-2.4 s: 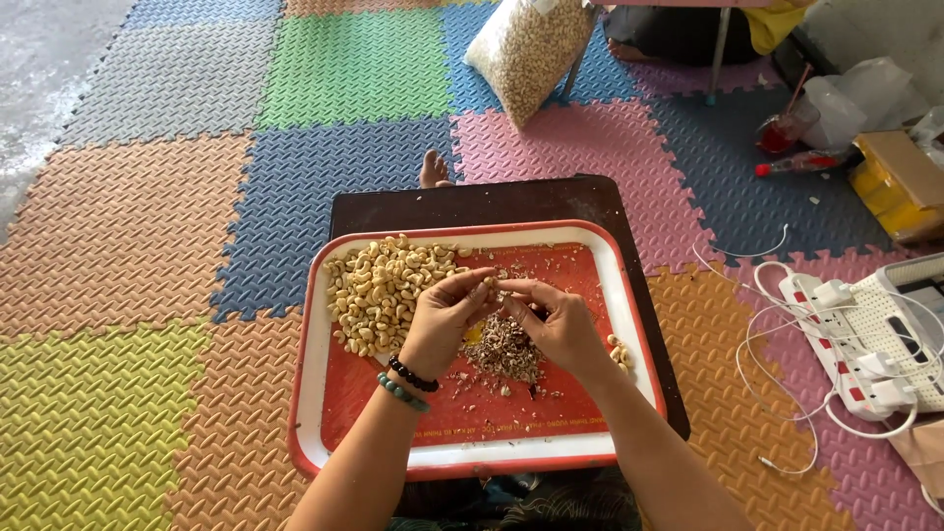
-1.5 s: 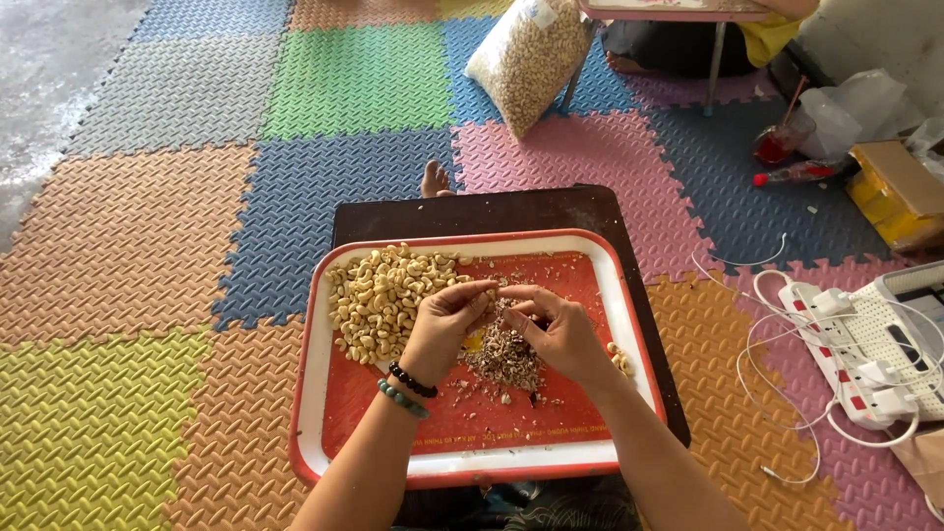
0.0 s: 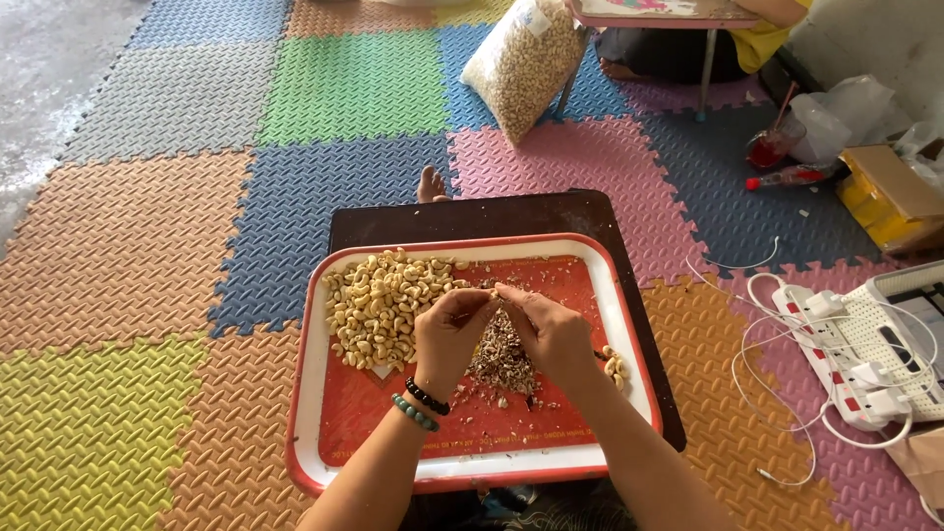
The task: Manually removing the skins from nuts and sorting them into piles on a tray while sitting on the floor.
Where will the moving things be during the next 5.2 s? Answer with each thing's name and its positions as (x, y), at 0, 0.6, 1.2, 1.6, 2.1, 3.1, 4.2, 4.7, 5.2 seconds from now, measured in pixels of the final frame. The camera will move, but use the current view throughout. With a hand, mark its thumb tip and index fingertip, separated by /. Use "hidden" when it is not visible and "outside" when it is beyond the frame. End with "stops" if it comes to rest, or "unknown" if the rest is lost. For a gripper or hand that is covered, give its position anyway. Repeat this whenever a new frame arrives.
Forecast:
small black-handled peeling knife: (540, 332) (538, 317) (538, 321) (550, 316) (663, 362) (528, 311) (527, 322) stops
left hand: (494, 305)/(486, 297) (485, 296)/(487, 290) (479, 297)/(490, 293) (477, 297)/(485, 292) (472, 294)/(475, 280) (473, 291)/(477, 273) (473, 293)/(479, 285) stops
right hand: (506, 308)/(496, 288) (506, 305)/(498, 287) (508, 304)/(499, 288) (524, 301)/(514, 282) (610, 349)/(596, 314) (501, 300)/(490, 277) (493, 312)/(481, 300) stops

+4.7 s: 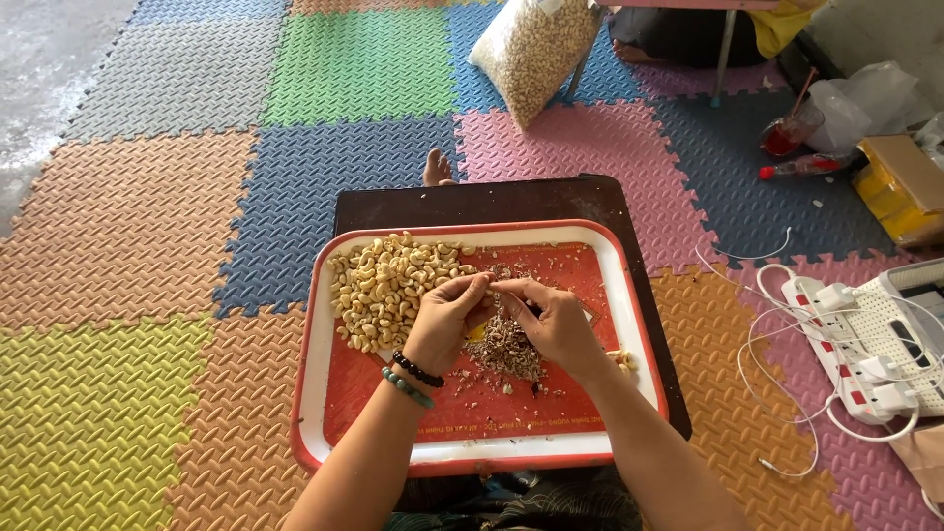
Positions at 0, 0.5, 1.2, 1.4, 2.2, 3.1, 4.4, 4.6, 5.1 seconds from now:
left hand: (481, 278)/(488, 276) (475, 276)/(486, 272) (484, 285)/(484, 272) (485, 285)/(484, 271) (488, 286)/(493, 268) stops
right hand: (502, 298)/(490, 287) (499, 294)/(490, 285) (507, 293)/(500, 270) (506, 295)/(499, 267) (506, 298)/(500, 272) (508, 293)/(501, 280) (504, 297)/(496, 275) (506, 295)/(496, 276) (516, 291)/(506, 275)

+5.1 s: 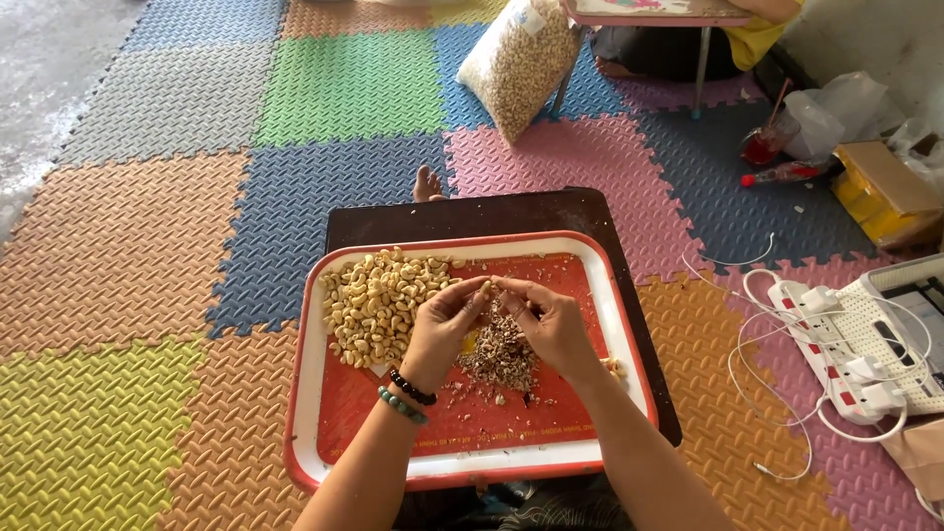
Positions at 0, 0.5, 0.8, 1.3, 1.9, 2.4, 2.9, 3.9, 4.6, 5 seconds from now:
small black-handled peeling knife: (534, 310) (527, 316) (528, 315) (535, 323) (525, 315) (522, 316) (541, 321) (529, 317) (533, 310) (558, 315)
right hand: (503, 300)/(493, 285) (494, 307)/(488, 279) (492, 306)/(487, 279) (498, 299)/(490, 287) (492, 307)/(484, 284) (489, 307)/(481, 283) (493, 303)/(483, 290) (499, 302)/(488, 287) (506, 302)/(490, 284) (529, 303)/(513, 278)

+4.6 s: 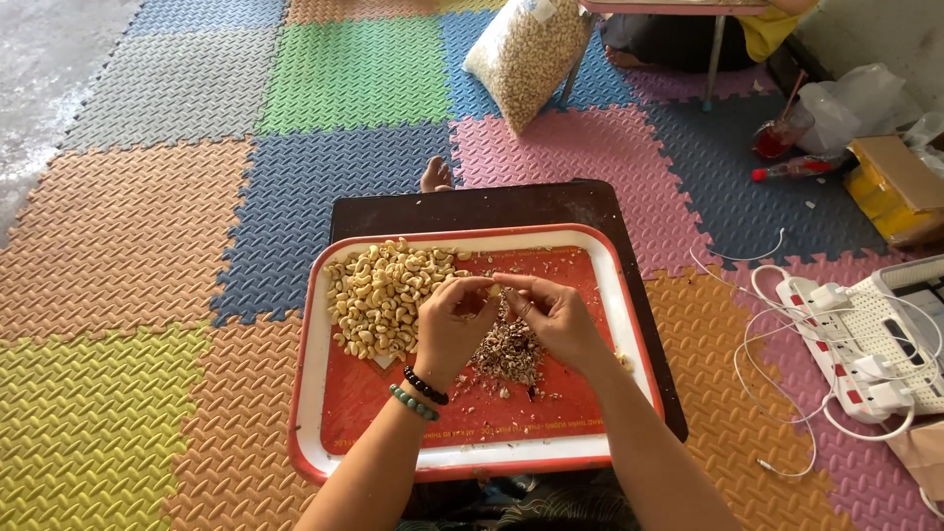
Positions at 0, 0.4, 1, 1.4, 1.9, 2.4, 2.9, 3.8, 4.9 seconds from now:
small black-handled peeling knife: (540, 304) (565, 309) (552, 329) (556, 328) (665, 361) (563, 307) (531, 304) (550, 308) (544, 303)
cashew nut: hidden hidden hidden hidden hidden (507, 300) (480, 273) (490, 278) (489, 287)
left hand: (498, 298)/(490, 281) (488, 293)/(486, 278) (499, 304)/(494, 291) (501, 303)/(496, 292) (487, 295)/(491, 281) (503, 312)/(509, 290) (477, 283)/(474, 264) (480, 283)/(487, 273) (476, 284)/(491, 274)
right hand: (512, 295)/(497, 277) (536, 297)/(521, 271) (504, 311)/(497, 296) (516, 303)/(506, 288) (610, 355)/(597, 313) (511, 308)/(497, 269) (497, 293)/(488, 273) (507, 289)/(496, 273) (518, 291)/(503, 274)

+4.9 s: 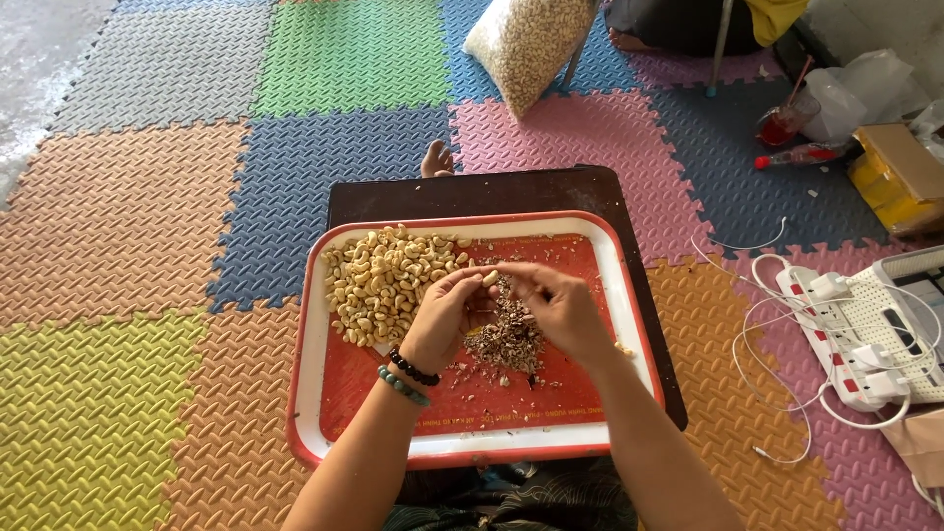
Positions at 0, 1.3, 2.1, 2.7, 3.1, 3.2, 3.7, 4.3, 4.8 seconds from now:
small black-handled peeling knife: (546, 294) (540, 310) (677, 358) (549, 275) (530, 293) (529, 293) (532, 294) (549, 300) (532, 296)
cashew nut: hidden hidden hidden (502, 274) (488, 261) stops
left hand: (476, 274)/(492, 264) (487, 279)/(492, 270) (517, 309)/(526, 295) (491, 277)/(498, 261) (484, 268)/(488, 250) (485, 270)/(488, 253) (487, 273)/(489, 260) stops
right hand: (519, 281)/(504, 264) (505, 287)/(493, 273) (622, 350)/(606, 315) (519, 267)/(511, 234) (499, 282)/(492, 252) (499, 282)/(492, 252) (500, 282)/(490, 261) stops

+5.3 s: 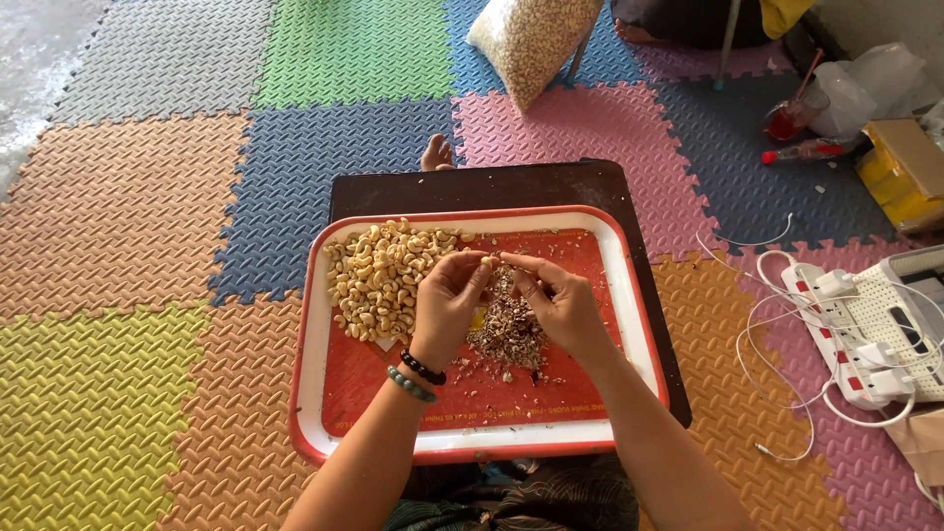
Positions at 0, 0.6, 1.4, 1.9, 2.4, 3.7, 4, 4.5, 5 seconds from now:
small black-handled peeling knife: (544, 288) (539, 294) (670, 364) (669, 358) (631, 343) (538, 290) (538, 288) (537, 297) (536, 296)
cashew nut: hidden hidden hidden hidden (572, 345) (498, 273) stops
left hand: (488, 266)/(487, 257) (500, 277)/(489, 264) (504, 287)/(507, 273) (521, 305)/(526, 292) (521, 306)/(529, 289) (491, 274)/(496, 266) stops
right hand: (516, 275)/(502, 259) (505, 280)/(497, 260) (612, 360)/(602, 323) (608, 354)/(600, 310) (581, 351)/(562, 310) (508, 281)/(499, 263) stops

